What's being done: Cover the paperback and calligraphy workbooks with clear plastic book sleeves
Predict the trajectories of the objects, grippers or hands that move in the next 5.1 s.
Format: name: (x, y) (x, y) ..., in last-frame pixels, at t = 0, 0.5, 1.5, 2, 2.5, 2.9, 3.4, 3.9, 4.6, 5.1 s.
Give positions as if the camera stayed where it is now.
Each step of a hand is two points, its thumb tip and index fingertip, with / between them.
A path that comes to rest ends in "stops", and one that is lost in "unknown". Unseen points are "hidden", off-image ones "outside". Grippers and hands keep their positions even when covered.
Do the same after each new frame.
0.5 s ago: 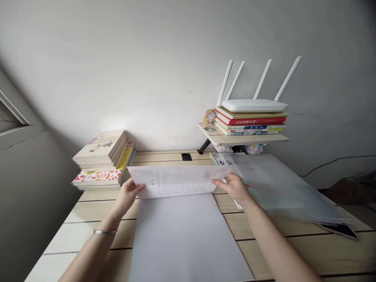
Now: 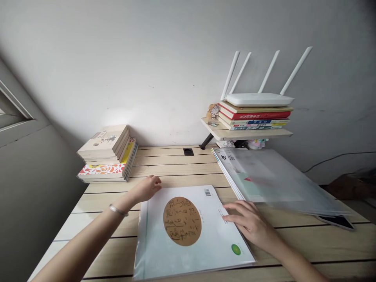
calligraphy workbook in clear sleeve: (188, 227) (185, 207) (171, 178) (170, 179) (173, 176) (171, 155) (177, 160) (181, 192) (179, 192) (184, 160)
left hand: (159, 188)/(161, 186) (169, 180)/(163, 180) (185, 212)/(189, 200) (153, 174)/(149, 171) (158, 166)/(155, 166) (145, 152)/(147, 150) (157, 173)/(158, 172) (157, 185)/(167, 184) (158, 176)/(157, 176) (154, 158)/(154, 159)
right hand: (234, 217)/(224, 220) (232, 198)/(221, 194) (195, 183)/(192, 179) (192, 186)/(188, 182) (190, 171)/(192, 165) (193, 147)/(190, 143) (196, 162)/(195, 159) (199, 185)/(192, 186) (196, 182)/(199, 175) (207, 158)/(202, 154)

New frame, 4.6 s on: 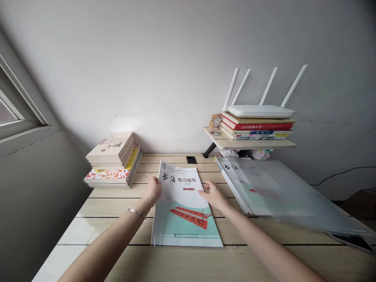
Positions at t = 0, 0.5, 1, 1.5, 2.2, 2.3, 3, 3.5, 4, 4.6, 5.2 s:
calligraphy workbook in clear sleeve: (183, 201) (188, 168) (187, 165) (182, 178) (183, 181) (182, 181) (181, 180) (182, 180) (182, 180) (182, 180) (176, 185)
left hand: (162, 183)/(161, 182) (159, 165)/(159, 165) (164, 173)/(164, 169) (158, 178)/(155, 172) (173, 211)/(176, 193) (172, 212)/(174, 194) (177, 211)/(182, 206) (170, 207)/(172, 211) (163, 208)/(165, 215) (164, 193)/(158, 191) (153, 190)/(150, 186)
right hand: (200, 191)/(203, 184) (211, 167)/(206, 163) (209, 167)/(204, 163) (195, 166)/(195, 171) (196, 175)/(195, 171) (196, 175)/(194, 171) (189, 207)/(186, 205) (190, 208)/(190, 212) (211, 209)/(210, 211) (205, 199)/(204, 194) (205, 191)/(205, 185)

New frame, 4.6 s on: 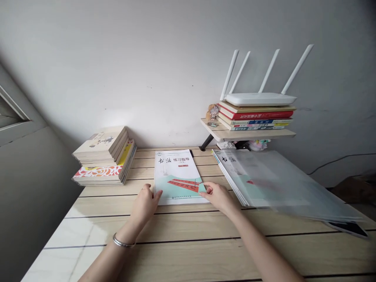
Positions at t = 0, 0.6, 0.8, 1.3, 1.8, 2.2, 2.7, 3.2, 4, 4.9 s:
calligraphy workbook in clear sleeve: (177, 175) (171, 180) (168, 183) (175, 174) (175, 173) (176, 171) (179, 171) stops
left hand: (159, 189)/(153, 187) (147, 187)/(144, 182) (141, 183)/(141, 177) (150, 159)/(154, 154) (156, 178)/(158, 171) (144, 178)/(140, 175) (149, 190)/(147, 182) (160, 189)/(165, 186) (152, 186)/(152, 190) (153, 186)/(154, 189)
right hand: (202, 193)/(201, 188) (201, 185)/(202, 179) (200, 168)/(199, 165) (203, 173)/(208, 175) (203, 177)/(200, 176) (207, 177)/(204, 176) (212, 185)/(209, 180) (183, 185)/(181, 183) (206, 185)/(204, 185) (207, 171)/(211, 177)

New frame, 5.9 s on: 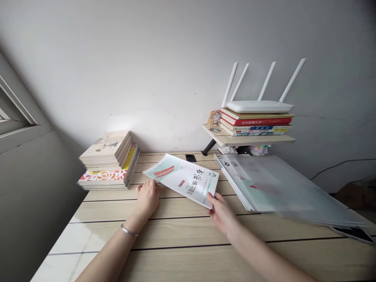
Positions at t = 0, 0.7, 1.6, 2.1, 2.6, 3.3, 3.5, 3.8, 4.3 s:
calligraphy workbook in clear sleeve: (183, 177) (176, 174) (178, 172) (178, 172) (179, 172) (179, 175) (178, 173) (175, 169) (177, 172)
left hand: (155, 189)/(157, 187) (154, 186)/(158, 183) (167, 198)/(169, 191) (164, 196)/(164, 201) (159, 196)/(160, 201) (158, 181)/(159, 179) unknown
right hand: (204, 192)/(206, 194) (174, 207)/(171, 208) (189, 191)/(186, 190) (181, 197)/(181, 199) (205, 195)/(205, 198) (197, 196)/(202, 193) (201, 191)/(205, 194) (206, 187)/(203, 187) (206, 191)/(202, 191)

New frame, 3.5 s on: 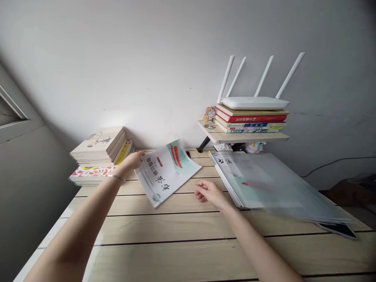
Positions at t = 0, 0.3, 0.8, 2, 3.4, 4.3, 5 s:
calligraphy workbook in clear sleeve: (170, 169) (168, 166) (170, 168) (170, 168) (177, 173) (171, 180) (168, 179)
right hand: (193, 187)/(196, 190) (198, 184)/(195, 184) (198, 188)/(194, 187) (200, 187)/(198, 191) (211, 176)/(208, 177) (194, 182)/(195, 182) (182, 179)/(185, 180)

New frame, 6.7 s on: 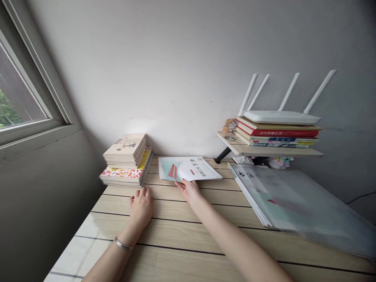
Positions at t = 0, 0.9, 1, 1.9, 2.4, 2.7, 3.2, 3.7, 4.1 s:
calligraphy workbook in clear sleeve: (187, 168) (178, 167) stops
left hand: (149, 197)/(150, 188) (154, 188)/(157, 186) (156, 184)/(159, 183) (163, 176)/(163, 176) (160, 178)/(160, 177) (159, 178)/(160, 176) (164, 177)/(165, 179) (158, 176)/(159, 179) (181, 205)/(181, 192)
right hand: (181, 178)/(185, 174) (203, 180)/(203, 179) (205, 181)/(205, 179) (204, 181)/(202, 180) (202, 181)/(200, 180) (202, 181)/(199, 180) (193, 181)/(192, 180) (206, 181)/(204, 182) (209, 187)/(207, 179)

